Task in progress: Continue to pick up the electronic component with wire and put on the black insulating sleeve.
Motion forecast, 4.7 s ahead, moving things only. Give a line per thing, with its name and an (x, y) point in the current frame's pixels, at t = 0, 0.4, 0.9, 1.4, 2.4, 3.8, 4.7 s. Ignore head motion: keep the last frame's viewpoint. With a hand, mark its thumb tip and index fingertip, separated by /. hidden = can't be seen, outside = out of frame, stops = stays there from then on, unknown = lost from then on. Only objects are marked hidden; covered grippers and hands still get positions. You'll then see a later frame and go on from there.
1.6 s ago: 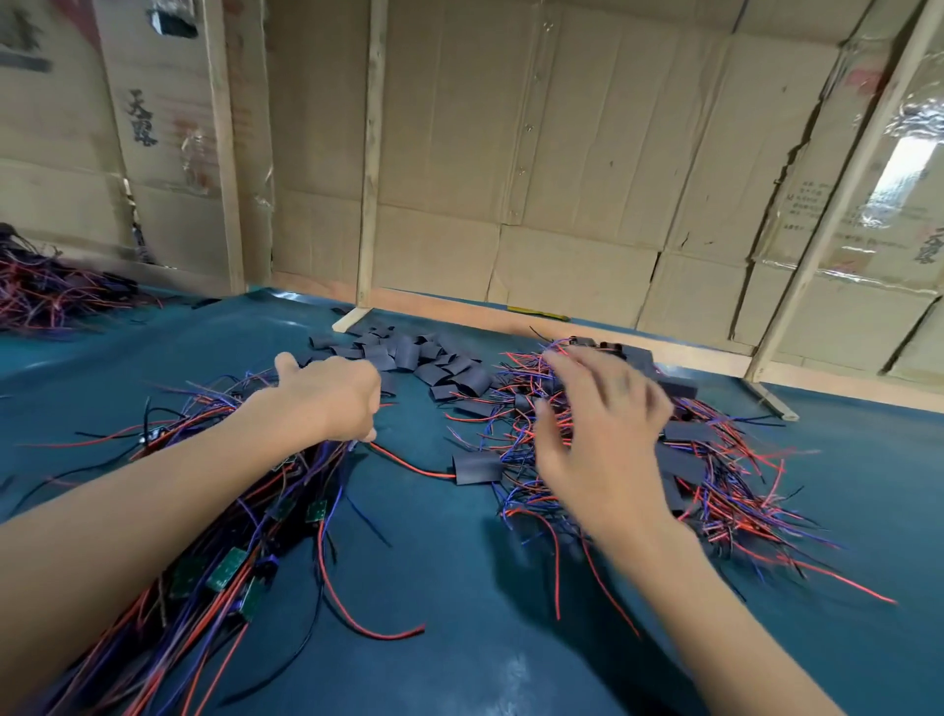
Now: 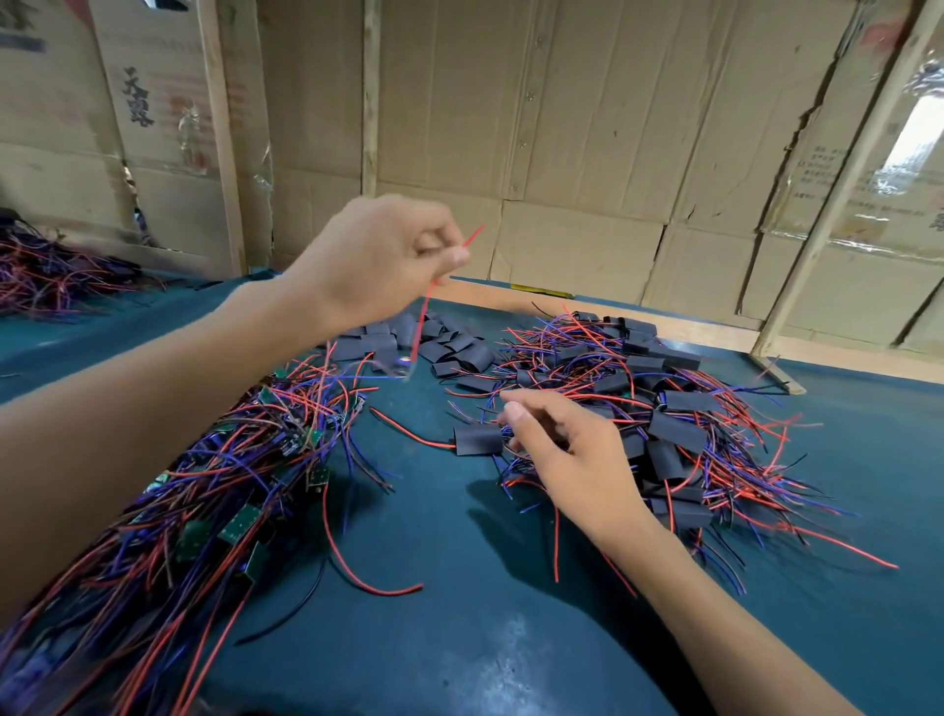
small circuit board with red, black and blue wires: (406, 365) (579, 379) (553, 389) (543, 419) (583, 422) (619, 417) (624, 421)
black insulating sleeve: hidden hidden hidden hidden hidden (501, 368) (497, 346)
left hand: (464, 251)/(458, 263) (531, 221)/(526, 242) (532, 381)/(537, 386) (504, 337)/(502, 376) (447, 379)/(439, 372) (509, 369)/(525, 358) (492, 326)/(528, 341)
right hand: (512, 412)/(501, 401) (531, 388)/(514, 396) (532, 404)/(538, 444) (525, 406)/(505, 442) (569, 393)/(556, 406) (595, 379)/(590, 403) (601, 389)/(606, 422)

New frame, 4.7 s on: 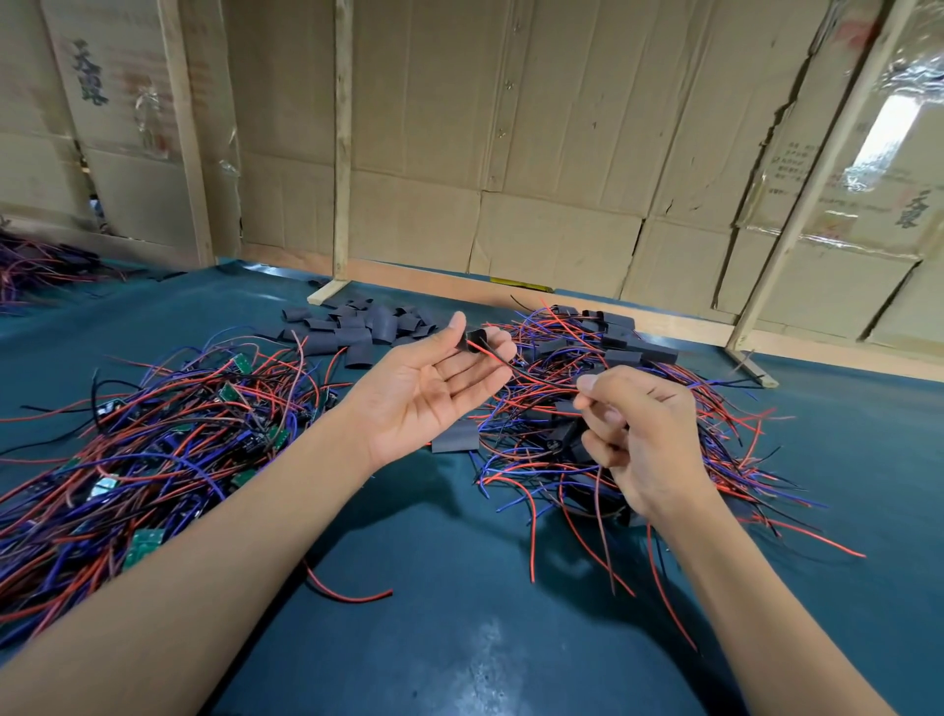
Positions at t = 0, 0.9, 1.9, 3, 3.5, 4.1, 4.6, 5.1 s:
small circuit board with red, black and blue wires: (602, 416) (613, 406) (548, 388) (529, 365) (516, 380) (610, 315) hidden hidden
black insulating sleeve: (472, 340) (474, 340) (508, 353) (502, 355) (499, 370) (608, 315) (629, 330) (649, 343)
left hand: (467, 319)/(504, 335) (472, 330)/(502, 327) (516, 364)/(517, 335) (510, 351)/(521, 357) (502, 334)/(520, 373) (499, 341)/(506, 337) (367, 358)/(371, 353) (474, 390)/(468, 353)
right hand: (578, 383)/(583, 417) (592, 366)/(592, 386) (535, 366)/(539, 371) (540, 377)/(546, 365) (524, 389)/(532, 380) (622, 317)/(630, 309) (636, 362)/(629, 337) (483, 424)/(497, 363)

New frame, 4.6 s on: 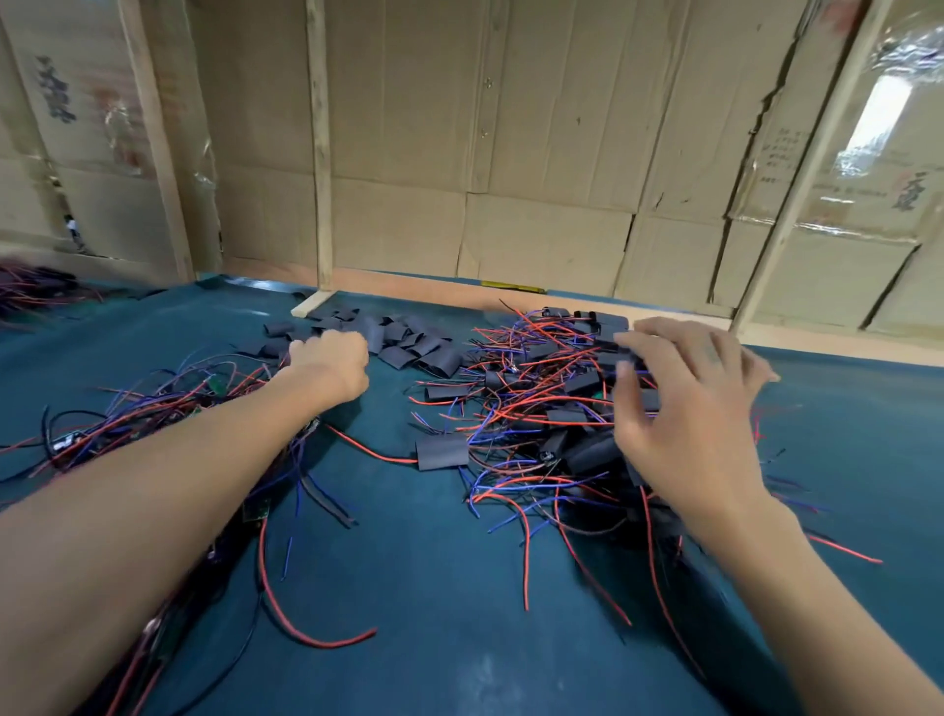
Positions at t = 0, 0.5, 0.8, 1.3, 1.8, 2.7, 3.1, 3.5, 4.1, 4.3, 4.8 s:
black insulating sleeve: (622, 335) (643, 347) (653, 353) stops
black insulating sleeve: hidden (472, 413) (484, 462) (522, 431) (501, 431) (567, 364) (574, 372) (563, 378) stops
small circuit board with red, black and blue wires: hidden hidden hidden hidden (340, 440) (486, 399) (496, 419) (501, 415) (495, 392) (489, 379) (491, 392)
left hand: (352, 372)/(356, 366) (456, 406)/(450, 365) (416, 448)/(408, 436) (309, 429)/(297, 425) (329, 437)/(310, 430) (465, 392)/(480, 403) (515, 425)/(502, 437) (522, 425)/(529, 368) (500, 390)/(510, 382) (492, 377)/(503, 371) (503, 390)/(512, 372)
right hand: (630, 367)/(621, 341) (468, 442)/(481, 374) (472, 456)/(463, 418) (514, 436)/(500, 406) (505, 431)/(488, 408) (571, 372)/(577, 380) (576, 378)/(564, 373) (565, 384)/(563, 386) (567, 382)/(574, 390) (569, 379)/(578, 391) (562, 384)/(561, 389)

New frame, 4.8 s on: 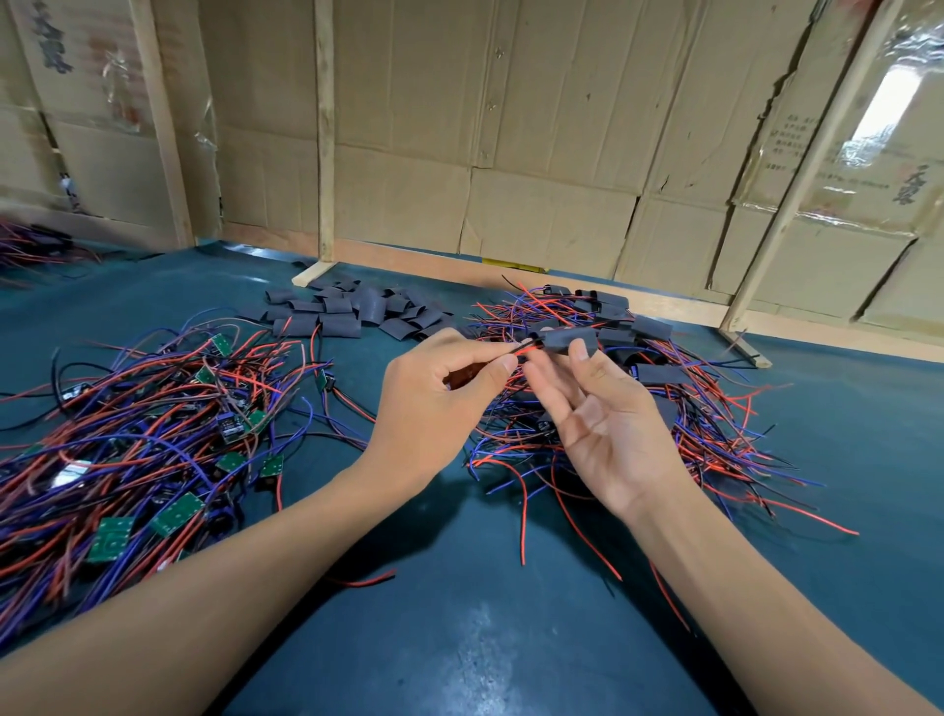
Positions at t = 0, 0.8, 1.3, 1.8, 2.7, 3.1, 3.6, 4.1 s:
black insulating sleeve: (568, 341) (554, 347) (593, 340) (636, 326) (554, 347) (552, 355) (649, 354) hidden
small circuit board with red, black and blue wires: (494, 359) (490, 379) (483, 399) (514, 404) (514, 358) (524, 363) (649, 354) hidden
left hand: (506, 357)/(516, 340) (498, 365)/(515, 349) (515, 409)/(494, 371) (509, 419)/(526, 374) (512, 351)/(526, 399) (523, 357)/(520, 421) (326, 339)/(339, 318) (420, 295)/(403, 304)
right hand: (564, 352)/(564, 356) (552, 355)/(563, 369) (589, 344)/(595, 337) (624, 330)/(646, 331) (558, 364)/(553, 355) (547, 378)/(548, 351) (674, 356)/(705, 351) (617, 329)/(643, 287)

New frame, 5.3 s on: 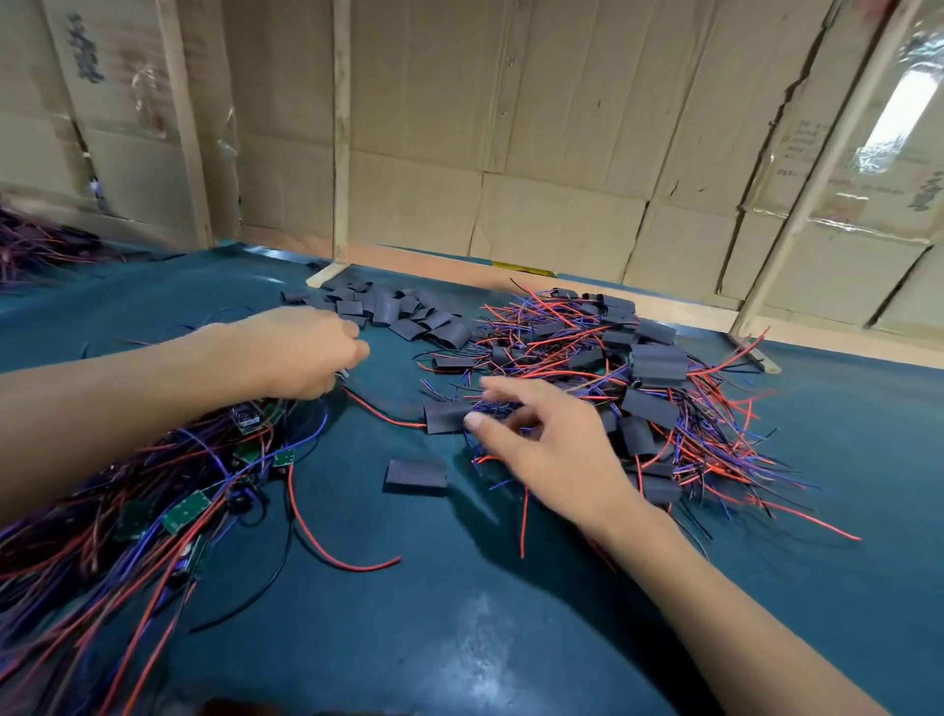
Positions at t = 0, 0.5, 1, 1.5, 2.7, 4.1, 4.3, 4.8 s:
black insulating sleeve: (416, 477) (436, 478) (554, 366) (560, 365) (549, 377) (537, 364) (555, 358) (623, 331)
small circuit board with red, black and blue wires: (339, 376) (397, 354) (433, 430) (450, 457) (420, 469) (501, 401) (497, 406) (499, 432)
left hand: (328, 367)/(341, 360) (383, 347)/(397, 337) (420, 432)/(415, 424) (473, 463)/(469, 420) (425, 467)/(415, 464) (515, 388)/(492, 382) (531, 411)/(508, 372) (503, 444)/(503, 402)
right hand: (471, 418)/(479, 382) (430, 488)/(430, 439) (546, 369)/(554, 338) (556, 355)/(561, 335) (540, 373)/(544, 354) (540, 367)/(536, 364) (557, 361)/(563, 360) (624, 337)/(632, 333)

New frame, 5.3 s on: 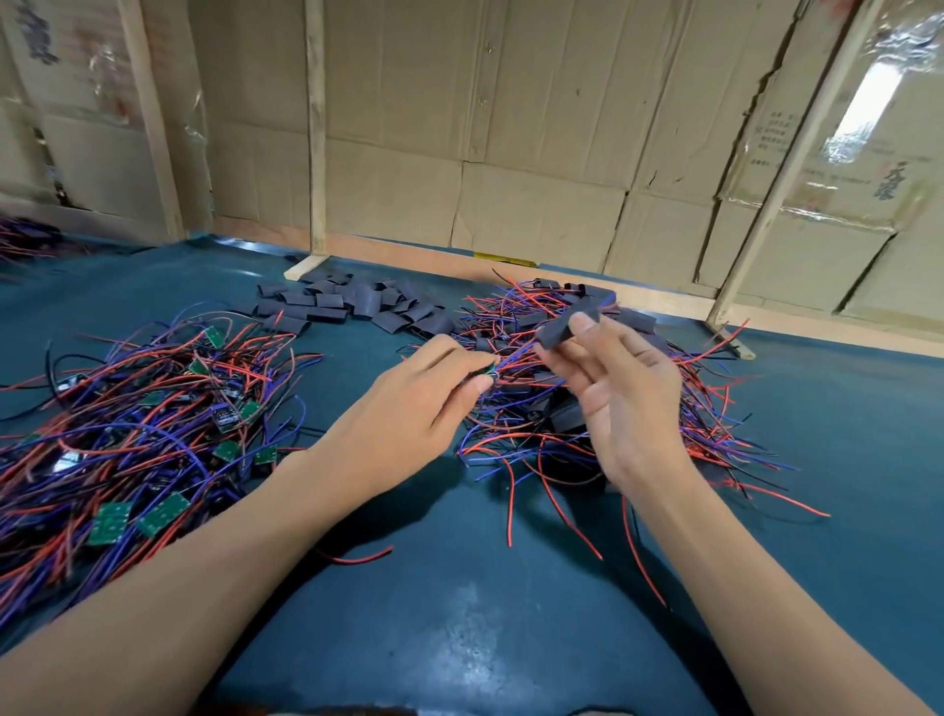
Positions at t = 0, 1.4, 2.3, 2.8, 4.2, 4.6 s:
black insulating sleeve: (568, 325) (603, 341) stops
small circuit board with red, black and blue wires: (488, 369) hidden (602, 342) stops
small circuit board with red, black and blue wires: hidden (297, 368) (523, 328) (543, 411) (537, 405) (561, 401)
black insulating sleeve: hidden hidden hidden hidden (338, 327) (380, 341)
left hand: (485, 381)/(495, 359) (310, 365)/(296, 359) (477, 188)/(471, 213) (448, 292)/(453, 326) (327, 303)/(330, 296) (345, 324)/(342, 297)
right hand: (570, 329)/(572, 332) (589, 350)/(632, 310) (492, 342)/(488, 317) (501, 345)/(455, 371) (515, 354)/(493, 378) (541, 339)/(518, 365)

